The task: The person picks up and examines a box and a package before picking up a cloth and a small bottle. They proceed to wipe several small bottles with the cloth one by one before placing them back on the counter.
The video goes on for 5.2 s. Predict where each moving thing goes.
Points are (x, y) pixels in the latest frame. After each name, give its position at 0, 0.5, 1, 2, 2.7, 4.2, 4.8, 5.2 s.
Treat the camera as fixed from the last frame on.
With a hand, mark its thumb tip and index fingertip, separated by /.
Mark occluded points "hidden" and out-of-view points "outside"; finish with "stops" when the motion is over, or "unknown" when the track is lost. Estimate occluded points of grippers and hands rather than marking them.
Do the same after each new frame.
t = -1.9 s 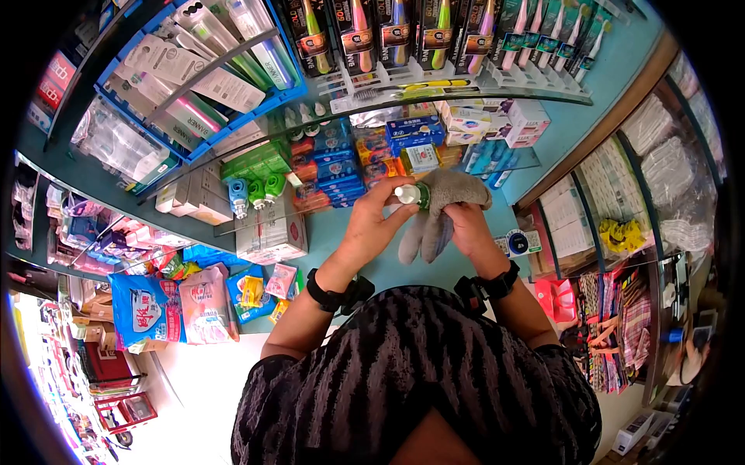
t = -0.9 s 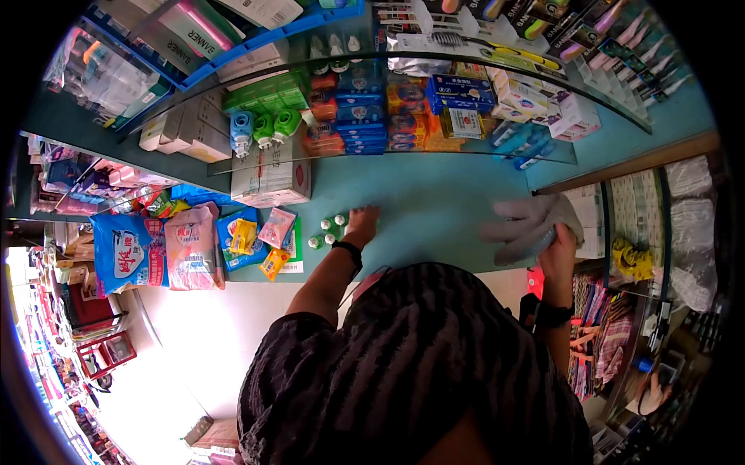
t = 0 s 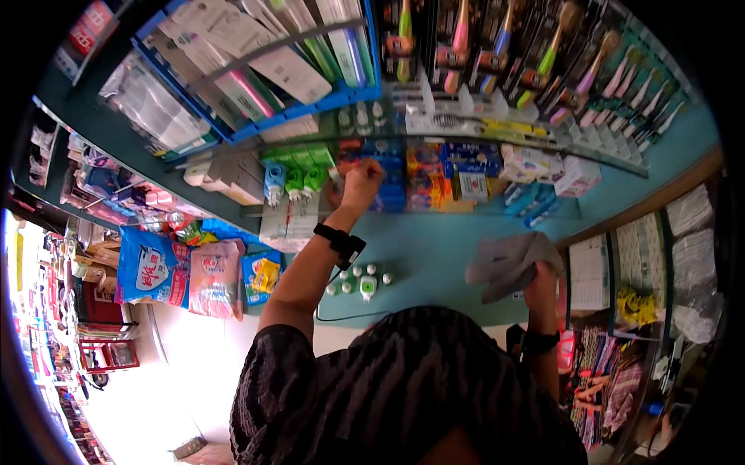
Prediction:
grey cloth: (512, 263) (514, 246) (507, 247) (497, 240) (504, 237) (491, 248) (490, 260) (522, 282)
small green bottle with white cap: hidden hidden hidden (486, 236) (484, 248) (468, 236) (415, 254) (389, 260)
left hand: (378, 174)/(379, 168) (369, 126)/(360, 115) (370, 131)/(364, 124) (481, 258)/(484, 215) (478, 260)/(477, 227) (465, 249)/(468, 218) (410, 247)/(416, 235) (392, 257)/(389, 249)
right hand: (536, 256)/(529, 245) (531, 244)/(529, 230) (522, 244)/(519, 230) (499, 229)/(485, 215) (514, 226)/(496, 217) (477, 249)/(481, 227) (487, 261)/(486, 245) (530, 284)/(528, 269)

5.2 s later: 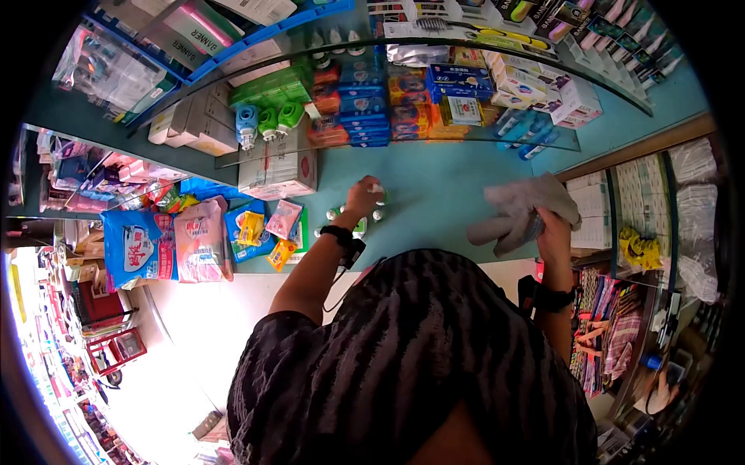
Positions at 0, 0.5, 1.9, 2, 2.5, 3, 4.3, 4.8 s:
grey cloth: (526, 212) (538, 224) (513, 174) (510, 171) (500, 157) (501, 161) (507, 173) (505, 178)
small green bottle with white cap: hidden hidden hidden hidden (445, 123) (486, 150) (487, 153) (480, 163)
left hand: (381, 190)/(377, 183) (378, 198)/(376, 193) (364, 51)/(356, 37) (364, 48)/(359, 33) (436, 109)/(443, 98) (475, 181)/(474, 147) (478, 187)/(482, 150) (482, 164)/(485, 140)
right hand: (535, 213)/(533, 197) (555, 222)/(554, 210) (521, 180)/(521, 162) (515, 176)/(516, 157) (491, 169)/(490, 147) (488, 174)/(486, 152) (488, 187)/(484, 164) (501, 172)/(495, 155)

